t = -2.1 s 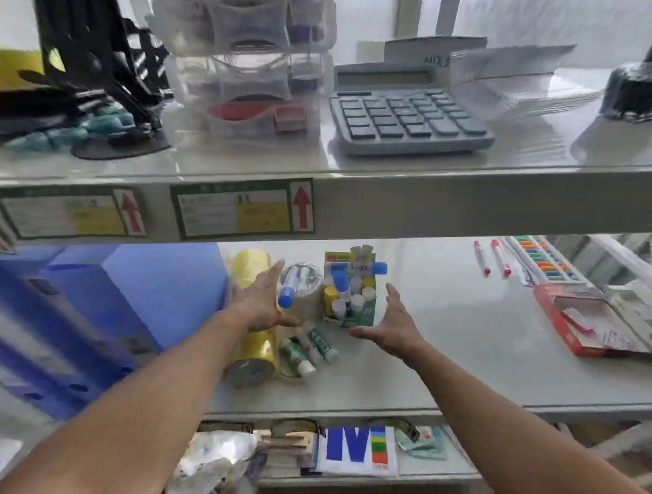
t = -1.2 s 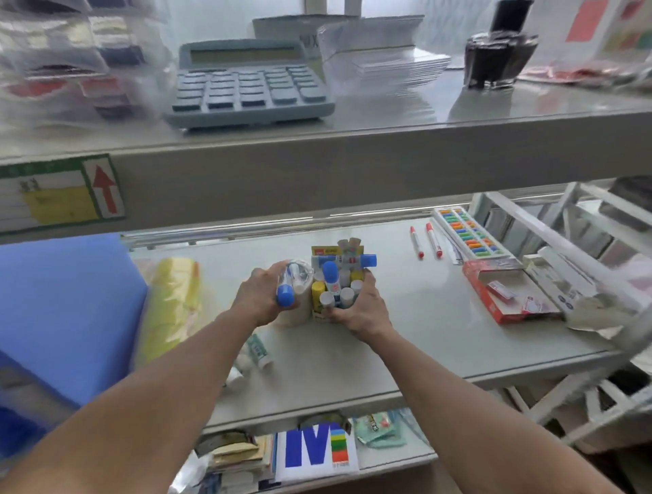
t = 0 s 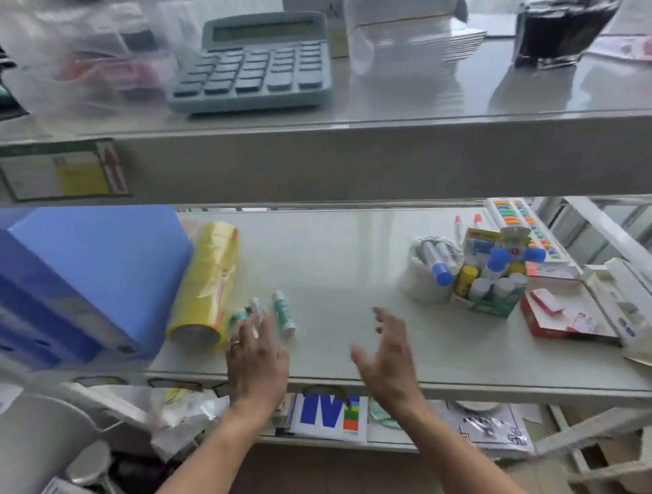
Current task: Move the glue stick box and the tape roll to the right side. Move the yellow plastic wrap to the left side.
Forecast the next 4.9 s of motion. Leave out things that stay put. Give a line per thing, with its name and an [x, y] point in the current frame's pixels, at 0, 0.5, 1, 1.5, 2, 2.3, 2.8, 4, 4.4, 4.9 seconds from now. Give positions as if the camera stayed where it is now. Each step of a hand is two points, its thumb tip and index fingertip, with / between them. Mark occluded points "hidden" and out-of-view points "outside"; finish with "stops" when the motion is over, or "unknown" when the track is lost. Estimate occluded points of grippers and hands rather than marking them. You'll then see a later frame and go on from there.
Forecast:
yellow plastic wrap roll: [206, 283] [206, 283] [205, 281] [256, 288] [376, 291] [400, 285] [404, 285] [309, 281] [228, 272] [199, 273]
thin tape ring: hidden hidden [241, 327] [309, 331] [443, 337] [475, 330] [473, 327] stops
green glue stick with white cap: [239, 317] [243, 313] [247, 309] [342, 324] [448, 341] [484, 335] [483, 331] stops
green glue stick with white cap: [283, 313] [281, 305] [275, 303] [345, 314] [487, 337] [521, 335] [520, 324] [512, 335] [512, 335] hidden
small clear glue tube: [257, 308] [254, 308] [287, 311] [322, 314] hidden hidden hidden [495, 327] stops
left hand: [280, 351]/[262, 311] [261, 359]/[248, 306] [227, 311]/[192, 276] [283, 321]/[244, 283] [416, 334]/[368, 290] [452, 326]/[396, 288] [463, 319]/[402, 287] [322, 314]/[320, 309] [218, 333]/[200, 291] [204, 337]/[185, 299]
right hand: [353, 347]/[374, 310] [254, 347]/[256, 299] [226, 342]/[239, 309] [297, 347]/[313, 313] [431, 349]/[453, 321] [465, 339]/[501, 313] [463, 341]/[497, 309] [319, 347]/[339, 306] [199, 348]/[231, 302] [193, 344]/[219, 300]

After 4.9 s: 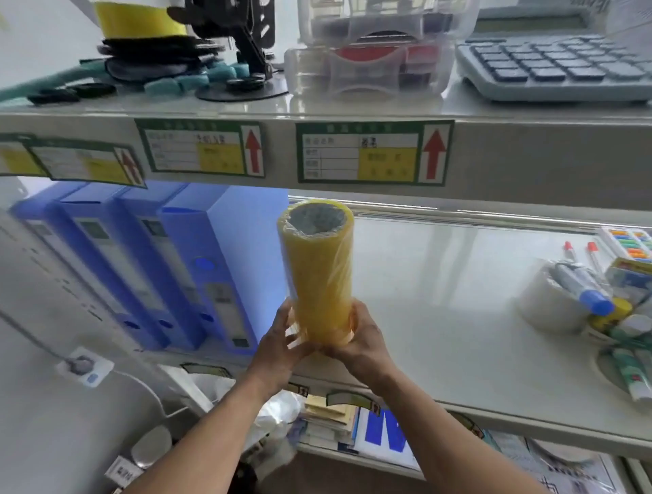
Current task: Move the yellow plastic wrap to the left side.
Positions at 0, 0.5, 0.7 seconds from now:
left hand: [326, 341]/[304, 299] [312, 328]/[298, 295] [310, 328]/[296, 296]
right hand: [316, 347]/[338, 304] [299, 340]/[321, 304] [305, 338]/[326, 297]

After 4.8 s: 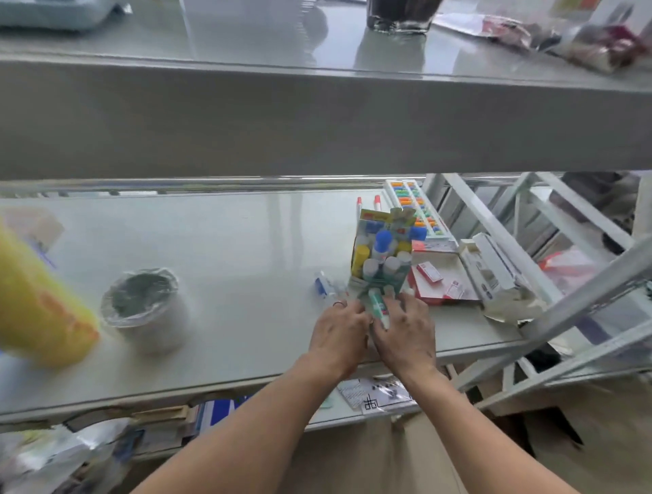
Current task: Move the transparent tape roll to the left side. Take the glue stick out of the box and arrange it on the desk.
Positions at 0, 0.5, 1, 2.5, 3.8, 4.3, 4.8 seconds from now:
green glue stick box: [381, 255] [381, 255] [381, 255] [381, 255] [381, 255] [380, 246] [320, 232]
thin tape ring: [371, 308] [380, 310] [313, 322] [130, 295] [135, 291] stops
blue-capped liquid glue bottle: [381, 244] [381, 244] [381, 244] [381, 244] [381, 244] [377, 240] [315, 231]
blue-capped liquid glue bottle: [402, 231] [402, 231] [402, 231] [402, 231] [402, 231] [394, 224] [334, 211]
green glue stick with white cap: [378, 307] [390, 303] [372, 324] stops
yellow glue stick: [360, 260] [360, 260] [360, 260] [360, 260] [360, 260] [360, 251] [295, 243]
yellow glue stick: [403, 247] [403, 247] [403, 247] [403, 247] [403, 247] [399, 240] [341, 231]
left hand: [364, 329]/[369, 321] [362, 324]/[373, 324] [302, 347]/[305, 346] [126, 319]/[101, 273] [366, 291]/[339, 242] [372, 276]/[357, 247] [325, 270]/[302, 244]
right hand: [374, 317]/[385, 291] [401, 318]/[403, 296] [378, 331]/[392, 304] [126, 321]/[145, 272] [392, 289]/[406, 260] [379, 278]/[390, 247] [319, 272]/[336, 236]

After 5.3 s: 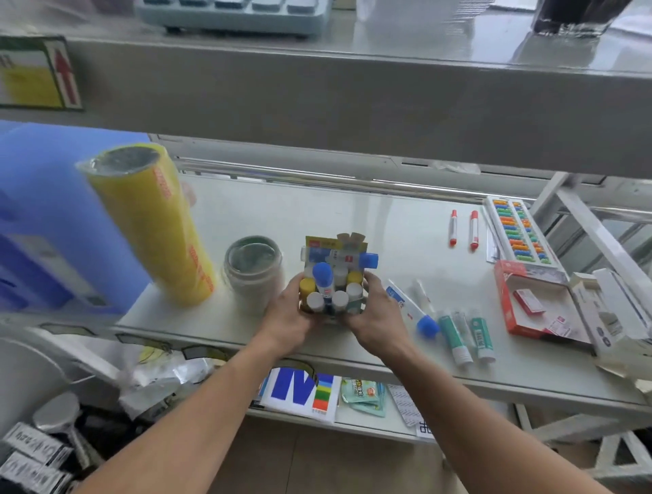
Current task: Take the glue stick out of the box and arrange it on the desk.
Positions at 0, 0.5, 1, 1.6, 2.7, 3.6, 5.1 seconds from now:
blue-capped liquid glue bottle: [324, 279] [325, 279] [324, 279] [350, 222] [390, 265] [390, 245] [390, 245]
blue-capped liquid glue bottle: [347, 258] [347, 257] [346, 255] [416, 229] [455, 260] [453, 255] [453, 255]
green glue stick with white cap: [453, 339] [453, 339] [453, 339] [453, 339] [453, 339] [451, 325] [301, 280]
green glue stick with white cap: [481, 336] [481, 336] [481, 336] [481, 336] [481, 336] [487, 328] [357, 253]
left hand: [327, 315]/[321, 278] [326, 315]/[319, 291] [334, 298]/[308, 263] [367, 214]/[351, 191] [389, 240]/[395, 228] [485, 348]/[472, 326] [319, 288]/[304, 299]
right hand: [335, 314]/[355, 273] [339, 315]/[357, 278] [373, 286]/[392, 254] [441, 222]/[440, 221] [449, 256]/[460, 243] [487, 339]/[494, 348] [356, 277]/[367, 265]

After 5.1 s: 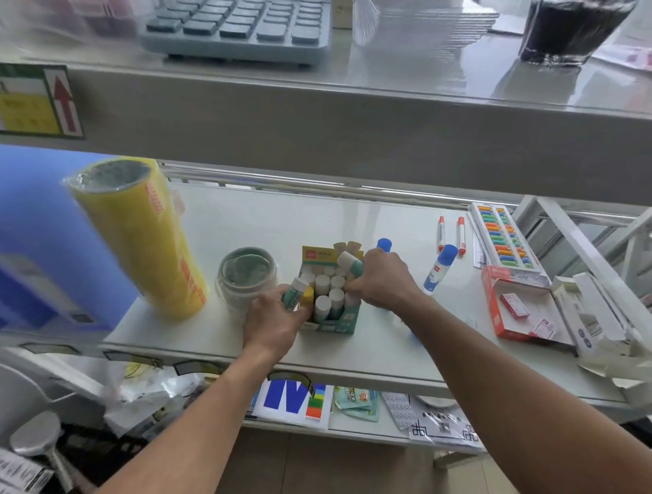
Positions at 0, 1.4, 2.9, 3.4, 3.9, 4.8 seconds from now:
green glue stick with white cap: [295, 291] [246, 305] [255, 303] [252, 304] [301, 287] [346, 260]
green glue stick with white cap: [350, 264] [313, 264] [351, 302] stops
yellow glue stick: [307, 297] [270, 310] [279, 310] [275, 311] [329, 300] [420, 291]
yellow glue stick: hidden hidden hidden [351, 274] [410, 293] [454, 330]
left hand: [314, 299]/[299, 311] [272, 304]/[264, 308] [282, 303]/[274, 308] [280, 303]/[272, 306] [333, 293]/[331, 295] [354, 258]/[346, 259]
right hand: [350, 287]/[361, 275] [303, 266]/[312, 265] [355, 280]/[350, 264] [352, 269]/[360, 265] [398, 261]/[376, 251] [409, 295]/[417, 292]

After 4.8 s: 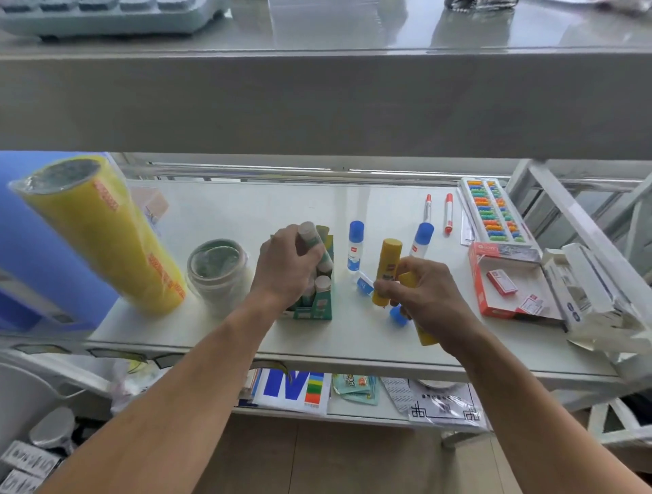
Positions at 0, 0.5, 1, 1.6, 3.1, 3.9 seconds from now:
green glue stick with white cap: [315, 245] [315, 251] [300, 259] [311, 250] [307, 269] [307, 269]
yellow glue stick: [386, 272] [394, 274] [393, 276] [398, 277] [379, 306] hidden
yellow glue stick: [419, 311] [428, 314] [430, 315] [435, 315] [400, 360] [436, 275]
left hand: [319, 242]/[312, 244] [322, 252]/[317, 249] [299, 281]/[302, 272] [319, 265]/[320, 249] [272, 331]/[266, 310] [378, 307]/[395, 289]
right hand: [372, 277]/[381, 274] [377, 279]/[386, 273] [377, 282]/[384, 275] [382, 283]/[392, 278] [367, 310]/[373, 312] [427, 294]/[438, 281]

